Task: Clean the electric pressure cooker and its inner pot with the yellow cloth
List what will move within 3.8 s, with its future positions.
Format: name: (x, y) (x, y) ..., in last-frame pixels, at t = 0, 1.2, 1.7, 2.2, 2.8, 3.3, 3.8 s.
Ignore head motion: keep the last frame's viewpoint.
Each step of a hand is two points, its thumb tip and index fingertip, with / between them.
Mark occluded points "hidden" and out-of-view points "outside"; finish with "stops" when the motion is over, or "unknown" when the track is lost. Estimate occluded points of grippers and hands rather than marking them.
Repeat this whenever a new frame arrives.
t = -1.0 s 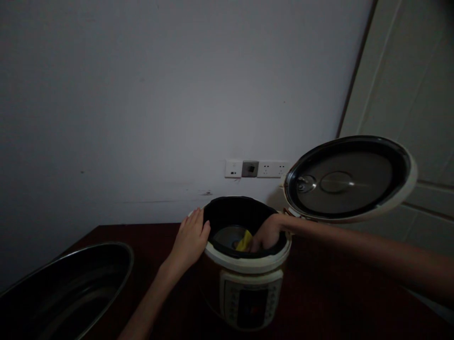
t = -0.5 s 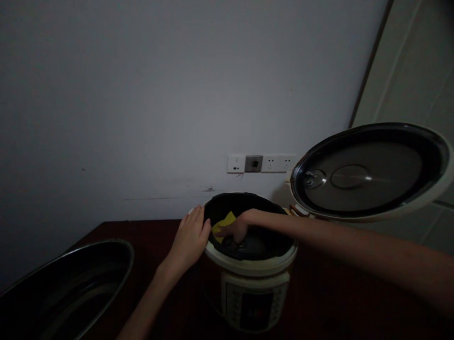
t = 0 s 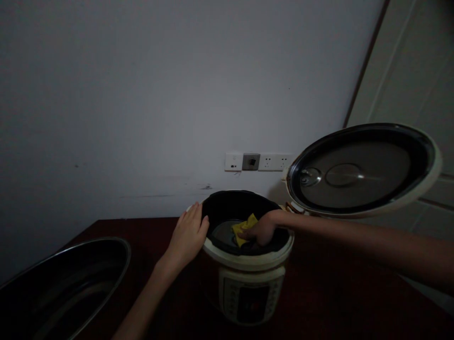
yellow cloth: (244, 230) (249, 227) (246, 243) (216, 224) (236, 231) (219, 225) (244, 228)
left hand: (206, 218)/(203, 206) (202, 207)/(208, 205) stops
right hand: (257, 256)/(239, 243) (242, 241)/(244, 235) (258, 255)/(256, 270) (228, 244)/(215, 250) (252, 251)/(235, 252) (232, 246)/(215, 245) (252, 247)/(236, 239)

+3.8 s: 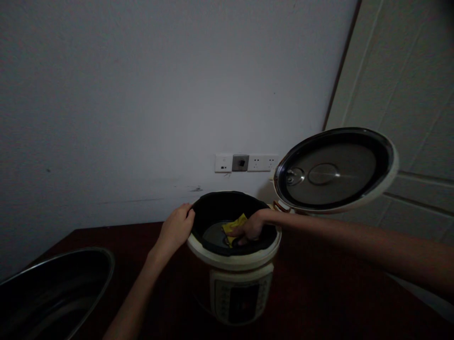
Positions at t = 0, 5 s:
yellow cloth: (235, 229) (251, 200)
right hand: (243, 247)/(227, 241) (254, 227)/(260, 227)

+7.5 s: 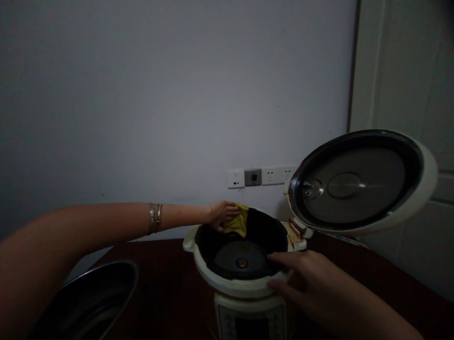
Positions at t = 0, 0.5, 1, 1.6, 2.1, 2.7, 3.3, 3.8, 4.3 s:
yellow cloth: (236, 219) (214, 244) (266, 262) hidden hidden (218, 240) (232, 262) (224, 258) hidden
left hand: (224, 233)/(237, 227) (224, 254)/(209, 254) (272, 234)/(284, 267) (276, 229)/(281, 251) (238, 258)/(229, 277) (218, 245)/(211, 247) (256, 252)/(253, 273) (219, 205)/(223, 201) (208, 218)/(213, 223)
right hand: (274, 281)/(266, 258) (282, 286)/(264, 261) (288, 281)/(268, 279) (285, 279)/(271, 275) (283, 271)/(274, 276) (280, 267)/(274, 273) (247, 268)/(241, 261) (216, 256)/(247, 277) (236, 276)/(251, 276)

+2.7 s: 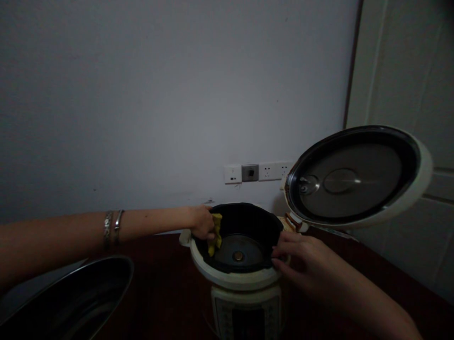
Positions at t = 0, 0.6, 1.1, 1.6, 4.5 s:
yellow cloth: (215, 234) (230, 256) (222, 253) hidden (207, 240)
left hand: (215, 239)/(208, 242) (254, 246)/(251, 266) (216, 200)/(220, 195) (205, 213)/(209, 218) (193, 211)/(197, 209)
right hand: (277, 260)/(271, 266) (245, 262)/(239, 255) (214, 251)/(244, 270) (233, 269)/(247, 269) (201, 224)/(196, 250)

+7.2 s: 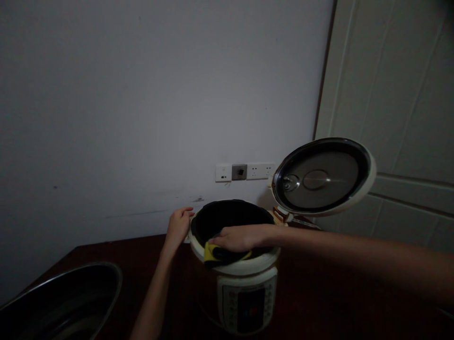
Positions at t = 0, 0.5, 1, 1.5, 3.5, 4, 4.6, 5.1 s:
yellow cloth: (221, 252) (221, 246) (221, 241) (221, 237) (217, 239) (214, 235) (208, 230) (237, 220)
left hand: (187, 213)/(194, 209) (188, 213)/(195, 210) (189, 213)/(196, 211) (191, 213)/(198, 212) (192, 214)/(199, 214) (193, 214)/(200, 215) (192, 213)/(199, 213) (195, 203)/(197, 196)

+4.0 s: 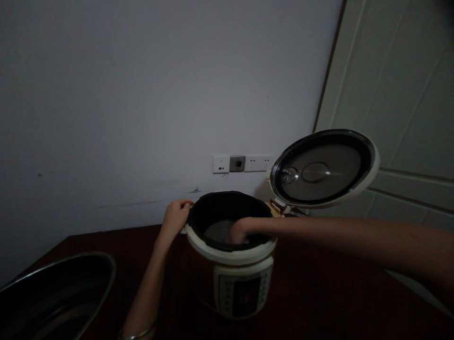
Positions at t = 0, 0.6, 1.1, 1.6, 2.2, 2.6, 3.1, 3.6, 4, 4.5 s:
yellow cloth: (210, 227) (205, 221) (236, 211) (228, 234) (218, 264) (229, 239) (245, 221) (272, 180) (255, 191) (264, 201)
left hand: (189, 205)/(196, 206) (188, 205)/(196, 205) (192, 194)/(193, 186) (219, 220)/(210, 200) (202, 282)/(209, 222) (209, 239)/(207, 226) (216, 224)/(208, 213) (183, 204)/(183, 197) (185, 204)/(189, 201) (186, 205)/(189, 202)

